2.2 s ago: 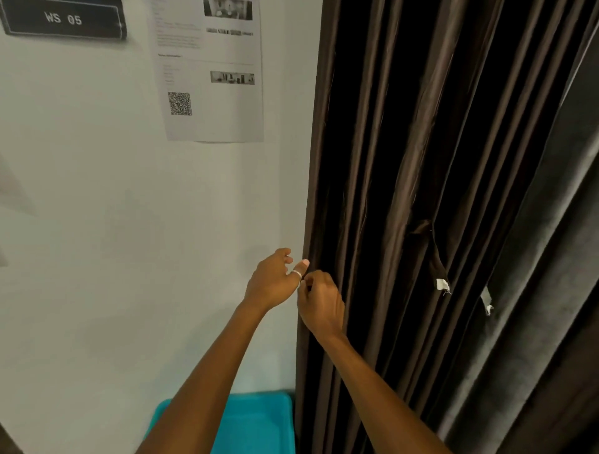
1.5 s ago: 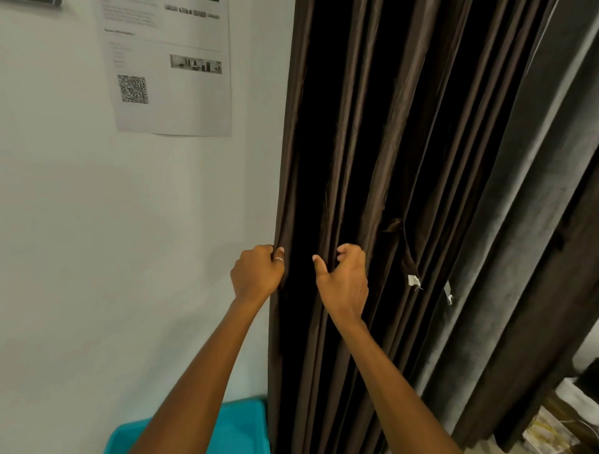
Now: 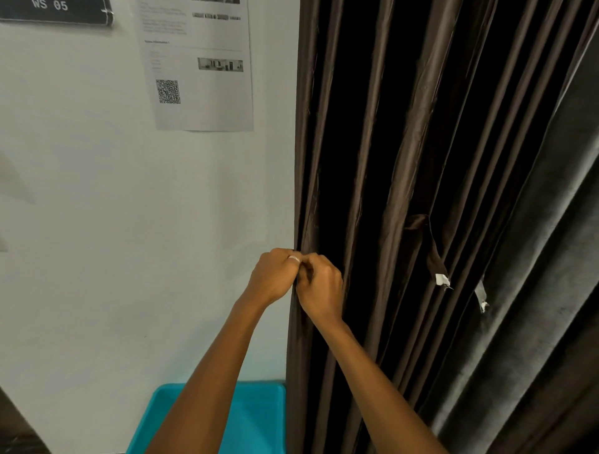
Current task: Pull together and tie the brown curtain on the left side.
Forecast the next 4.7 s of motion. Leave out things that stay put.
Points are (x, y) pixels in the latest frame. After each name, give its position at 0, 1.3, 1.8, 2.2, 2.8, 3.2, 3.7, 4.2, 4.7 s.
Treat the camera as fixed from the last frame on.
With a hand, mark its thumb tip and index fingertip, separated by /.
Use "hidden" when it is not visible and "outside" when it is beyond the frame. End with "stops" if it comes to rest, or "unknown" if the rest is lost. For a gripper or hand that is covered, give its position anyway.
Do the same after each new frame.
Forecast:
brown curtain: (346, 225) (330, 224) (344, 222) (348, 221) (344, 212) (347, 211) (340, 214) (334, 209) (337, 207)
left hand: (295, 254)/(299, 274) (257, 232)/(253, 254) (306, 243)/(302, 268) (316, 235)/(312, 271) (309, 234)/(303, 257) (296, 232)/(290, 258) (310, 236)/(301, 263) (323, 239)/(315, 266) (330, 242)/(325, 268)
right hand: (303, 266)/(299, 265) (379, 247)/(380, 253) (315, 255)/(313, 261) (311, 252)/(307, 261) (341, 253)/(340, 243) (382, 242)/(391, 246) (367, 255)/(371, 266) (331, 256)/(332, 267) (336, 257)/(333, 265)

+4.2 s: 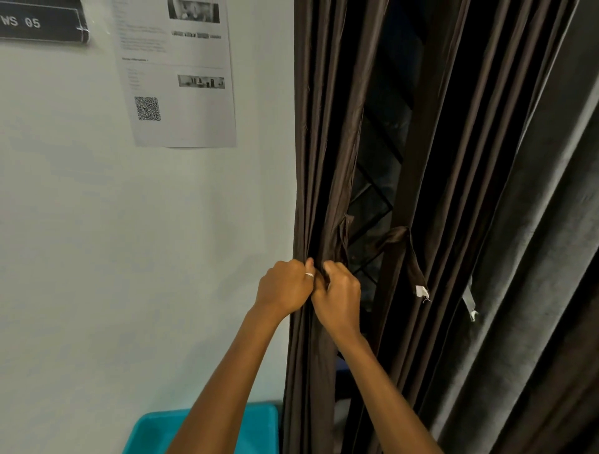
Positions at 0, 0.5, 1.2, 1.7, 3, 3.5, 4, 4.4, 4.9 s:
brown curtain: (320, 225) (323, 222) (321, 211) (325, 209) (328, 202) (335, 204) (330, 204) (325, 206) (331, 203)
brown fabric tie strap: (346, 234) (346, 234) (346, 234) hidden hidden hidden hidden hidden (340, 245)
left hand: (310, 255)/(303, 283) (318, 259)/(313, 285) (316, 251)/(306, 276) (325, 273)/(324, 247) (338, 224)/(328, 219) (330, 227)/(327, 211) (326, 228)/(318, 212) (314, 230)/(305, 218) (320, 213)/(323, 231)
right hand: (319, 272)/(320, 284) (324, 273)/(321, 282) (328, 275)/(313, 269) (330, 244)/(320, 241) (295, 274)/(330, 226) (335, 235)/(329, 218) (331, 233)/(323, 220) (336, 229)/(343, 247) (354, 230)/(351, 218)

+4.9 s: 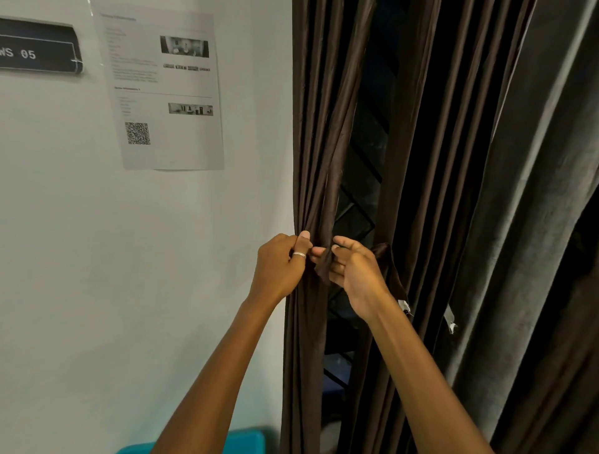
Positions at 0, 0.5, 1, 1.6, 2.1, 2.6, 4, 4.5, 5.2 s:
brown curtain: (314, 223) (314, 226) (315, 224) (310, 219) (302, 218) (308, 216) (306, 216) (305, 219) (311, 221)
brown fabric tie strap: (324, 262) (318, 248) (319, 247) (318, 243) (303, 239) (309, 236) (314, 247) (308, 251) (308, 248)
left hand: (304, 232)/(307, 249) (313, 247)/(313, 250) (312, 238)/(310, 252) (313, 232)/(312, 242) (294, 237)/(296, 246) (302, 257)/(302, 239) (310, 241)/(303, 256) (300, 250)/(307, 241) (285, 254)/(289, 245)
right hand: (336, 247)/(334, 237) (326, 246)/(324, 240) (300, 268)/(306, 254) (302, 270)/(299, 267) (311, 238)/(307, 242) (310, 231)/(307, 238) (302, 259)/(318, 241) (311, 259)/(310, 250) (322, 256)/(322, 238)

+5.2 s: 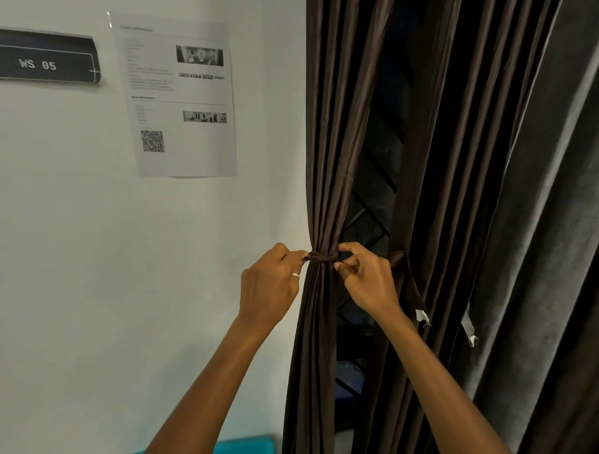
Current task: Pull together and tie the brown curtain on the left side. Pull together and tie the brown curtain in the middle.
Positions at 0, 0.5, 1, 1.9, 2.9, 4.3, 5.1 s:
brown curtain: (326, 228) (323, 227) (318, 240) (334, 229) stops
brown curtain with white tag: (438, 238) (438, 238) (438, 238) (438, 238) (427, 243) (415, 234) (441, 237)
brown fabric tie strap: (323, 256) (319, 257) (313, 263) (338, 249) stops
left hand: (300, 262)/(303, 253) (300, 259)/(299, 256) (291, 267)/(290, 270) (372, 287)/(366, 299) (396, 262)/(395, 267) (370, 261)/(366, 262) (419, 273)/(418, 273)
right hand: (337, 264)/(336, 246) (330, 267)/(333, 248) (325, 272)/(325, 255) (407, 276)/(404, 268) (386, 278)/(385, 278) (472, 261)/(491, 270) (425, 279)/(421, 279)

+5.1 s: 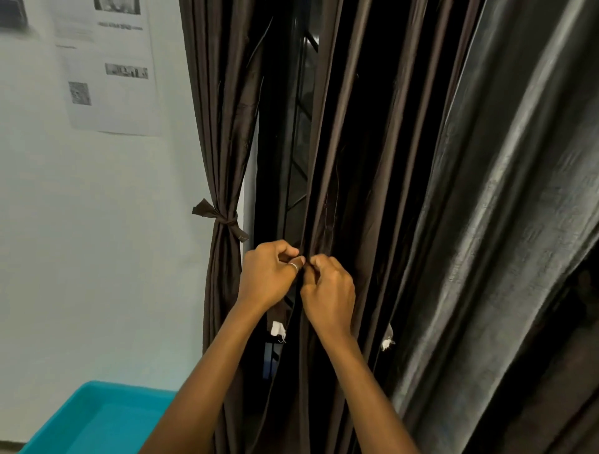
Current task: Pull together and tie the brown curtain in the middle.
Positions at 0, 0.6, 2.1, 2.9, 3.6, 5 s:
brown curtain with white tag: (354, 225) (355, 226) (371, 221) (361, 227) (360, 226) (379, 232)
left hand: (302, 258)/(301, 258) (312, 247)/(307, 260) (322, 247)/(316, 259) (324, 243)/(313, 261) (312, 239)/(302, 254) (346, 239)/(325, 269)
right hand: (312, 266)/(309, 265) (312, 265)/(308, 270) (329, 264)/(324, 263) (323, 265)/(319, 279) (374, 250)/(396, 240) (330, 268)/(328, 277)

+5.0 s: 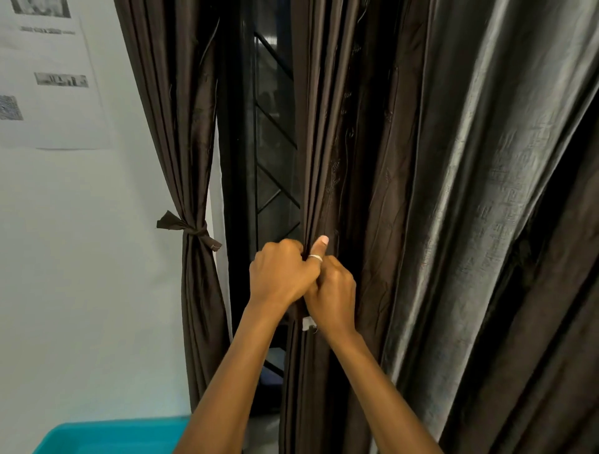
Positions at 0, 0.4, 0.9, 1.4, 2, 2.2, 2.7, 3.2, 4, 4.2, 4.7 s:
brown curtain with white tag: (352, 225) (348, 222) (343, 219) (337, 221) (319, 219) (321, 219) (325, 218) (316, 216) stops
left hand: (322, 235)/(304, 267) (313, 240)/(303, 261) (298, 239)/(280, 267) (297, 240)/(280, 268) (309, 243)/(298, 273) (311, 241)/(301, 273) (328, 244)/(306, 272) (298, 249)/(272, 272) (291, 242)/(276, 270) (311, 243)/(302, 271) (314, 242)/(306, 270)
right hand: (309, 266)/(308, 275) (313, 275)/(305, 273) (378, 248)/(389, 252) (375, 261)/(390, 279) (315, 265)/(310, 265) (315, 266)/(312, 268) (312, 271)/(316, 267) (328, 240)/(333, 228) (328, 251)/(324, 241) (322, 261)/(316, 244) (302, 268)/(303, 257)

